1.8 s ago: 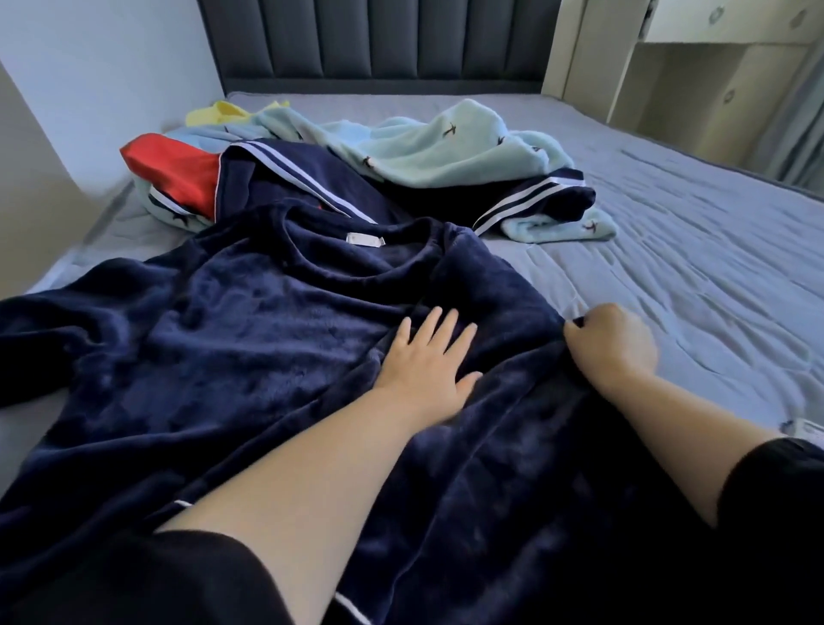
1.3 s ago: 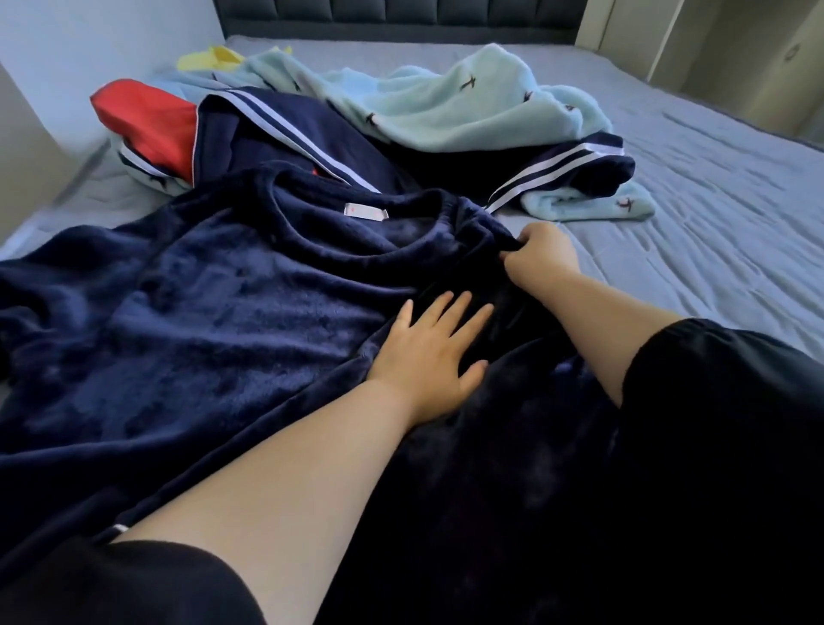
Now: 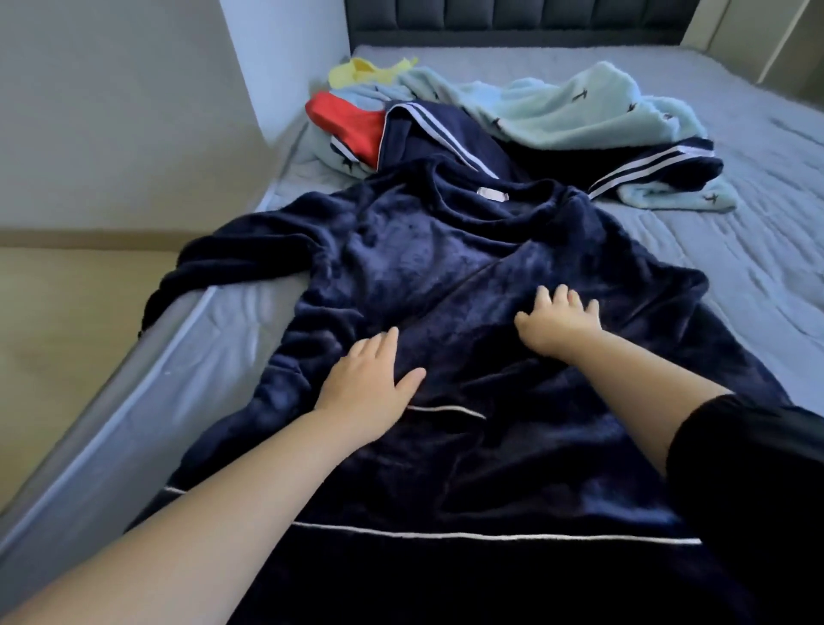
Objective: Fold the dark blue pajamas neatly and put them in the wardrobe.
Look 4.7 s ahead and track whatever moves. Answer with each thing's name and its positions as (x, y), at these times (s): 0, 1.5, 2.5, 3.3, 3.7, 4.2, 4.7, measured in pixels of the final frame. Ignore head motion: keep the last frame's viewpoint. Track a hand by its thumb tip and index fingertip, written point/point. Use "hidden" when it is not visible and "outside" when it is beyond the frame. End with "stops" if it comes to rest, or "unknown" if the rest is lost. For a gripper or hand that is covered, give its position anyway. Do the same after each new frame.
dark blue fleece pajama top: (463, 380) (463, 326) (475, 368) (496, 383) (492, 389) (509, 393) (497, 378)
left hand: (423, 368)/(398, 325) (194, 235)/(208, 240) (392, 344)/(413, 311) (387, 322)/(376, 286) (371, 319)/(385, 319) (436, 315)/(453, 300) (603, 412)/(647, 412)
right hand: (521, 312)/(544, 287) (358, 306)/(387, 273) (611, 257)/(584, 249) (626, 289)/(604, 251) (566, 292)/(574, 324) (628, 290)/(647, 317) (679, 376)/(669, 384)

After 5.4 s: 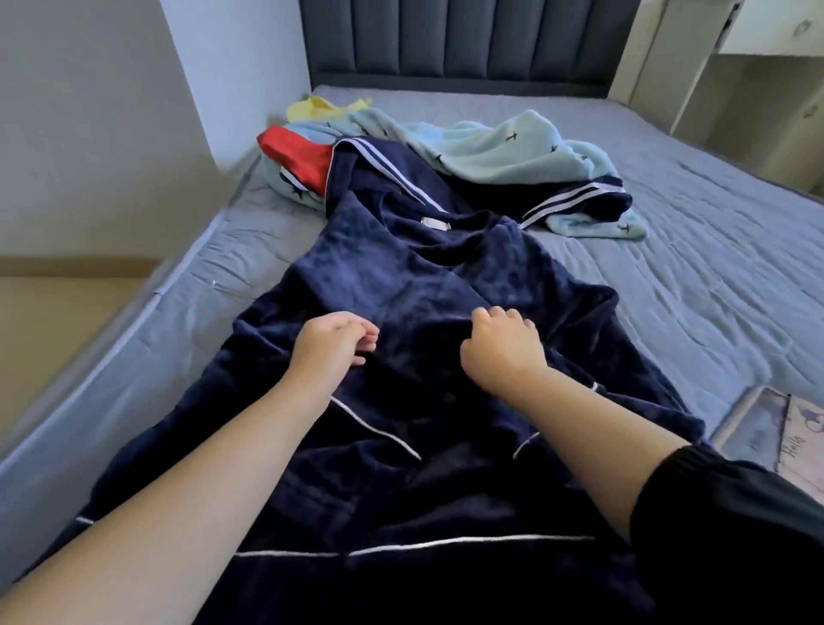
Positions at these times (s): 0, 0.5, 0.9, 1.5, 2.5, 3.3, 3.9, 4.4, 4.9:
dark blue fleece pajama top: (431, 406) (383, 362) (393, 371) (398, 370) (416, 370) (418, 342) (426, 343) (428, 338) (421, 349)
left hand: (354, 331)/(377, 333) (334, 296)/(350, 282) (307, 313)/(307, 311) (308, 308)/(309, 281) (320, 285)/(321, 285) (371, 272)/(355, 243) (364, 266)/(355, 245) (338, 229)/(318, 228) (333, 242)/(331, 238)
right hand: (470, 336)/(477, 321) (363, 290)/(381, 275) (351, 309)/(372, 282) (387, 293)/(405, 272) (445, 297)/(456, 277) (437, 254)/(436, 238) (509, 214)/(525, 229) (532, 243)/(516, 241) (510, 253)/(510, 255)

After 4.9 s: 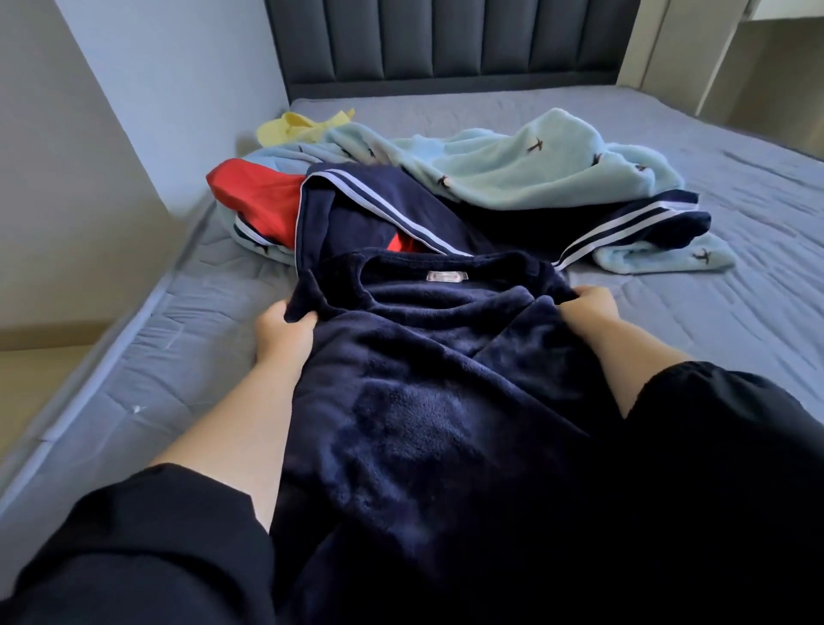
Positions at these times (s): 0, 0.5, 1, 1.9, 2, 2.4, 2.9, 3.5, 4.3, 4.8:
dark blue fleece pajama top: (444, 457) (461, 562) outside (510, 599) (508, 599) (505, 593) (476, 586) (471, 566) (477, 517) outside
left hand: (314, 312)/(310, 309) (249, 383)/(246, 364) (285, 451)/(293, 455) (545, 414)/(526, 350) (531, 429)/(509, 368) (496, 429)/(480, 371) (392, 415)/(373, 359) (342, 429)/(359, 371) (213, 282)/(229, 231) (198, 605)/outside
right hand: (554, 308)/(554, 310) (680, 353)/(677, 350) (639, 443)/(628, 431) (685, 370)/(692, 399) (711, 385)/(732, 421) (573, 396)/(562, 344) (560, 415)/(571, 341) (540, 420)/(527, 380) (662, 283)/(669, 234) (659, 550)/(660, 511)

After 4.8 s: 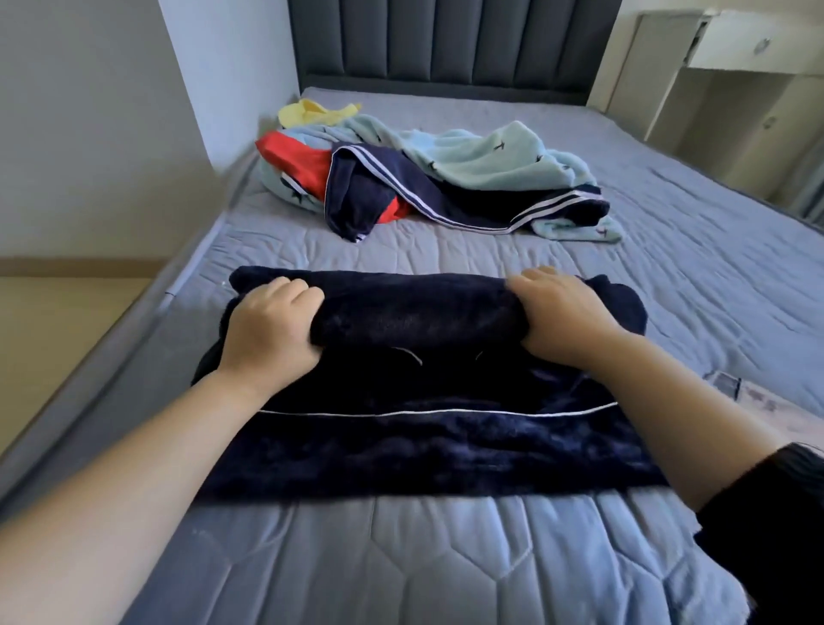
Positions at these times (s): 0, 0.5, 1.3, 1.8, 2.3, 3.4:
dark blue fleece pajama top: (431, 374) (438, 405) (422, 403) (415, 401) (412, 405) (456, 402)
left hand: (323, 300)/(304, 323) (384, 439)/(353, 448) (453, 339)/(442, 311) (506, 372)/(506, 331) (507, 379)/(509, 336) (276, 344)/(255, 315)
right hand: (517, 325)/(517, 304) (528, 436)/(533, 434) (638, 328)/(637, 351) (617, 353)/(611, 362) (650, 361)/(647, 370) (413, 342)/(421, 312)

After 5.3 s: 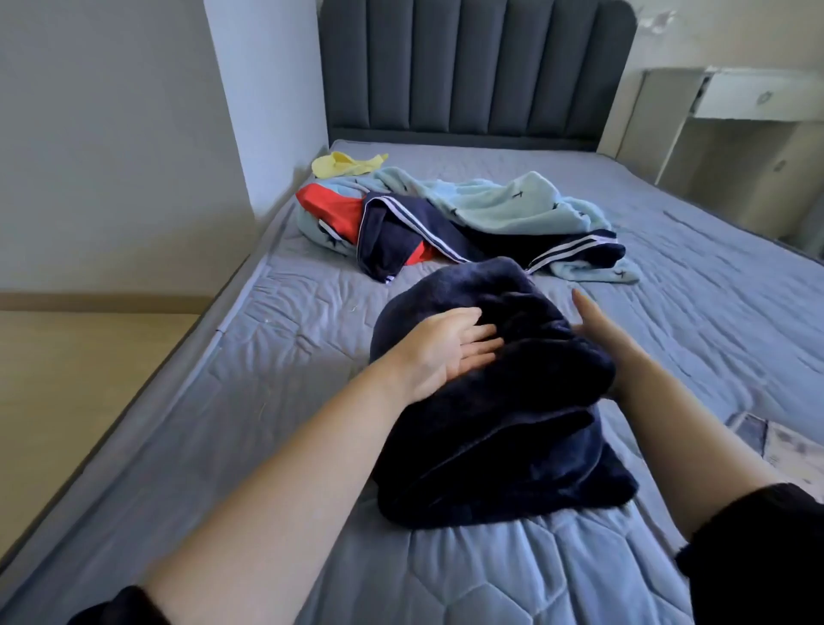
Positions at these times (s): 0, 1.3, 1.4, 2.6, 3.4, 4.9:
dark blue fleece pajama top: (496, 399) (500, 428) (499, 424) (432, 363) (425, 357) hidden
left hand: (478, 320)/(489, 313) (478, 373)/(468, 335) (476, 374)/(467, 336) (367, 321)/(359, 310) (399, 339)/(407, 308) unknown
right hand: (567, 285)/(514, 327) (521, 346)/(516, 340) (530, 347)/(540, 337) (494, 340)/(487, 351) (478, 327)/(475, 325) unknown

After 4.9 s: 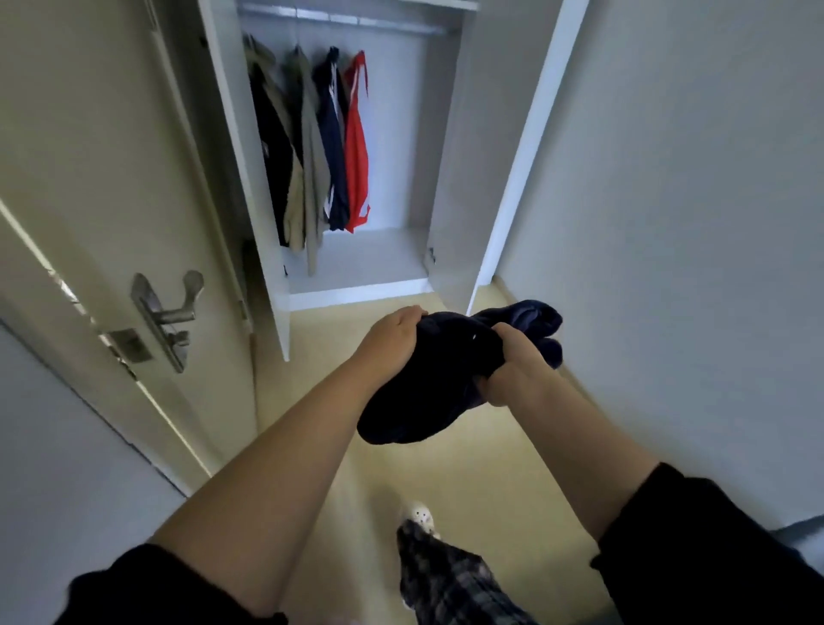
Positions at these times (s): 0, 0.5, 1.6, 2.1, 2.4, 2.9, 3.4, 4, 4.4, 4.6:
dark blue fleece pajama top: (451, 367) (381, 152) outside outside outside outside outside outside hidden hidden
left hand: (413, 309)/(433, 320) (363, 156)/(365, 156) outside outside outside outside outside outside (557, 42)/(576, 10) (640, 101)/(671, 70)
right hand: (546, 377)/(522, 332) (386, 154)/(386, 161) outside outside outside outside outside outside (597, 39)/(614, 27) (676, 112)/(699, 104)

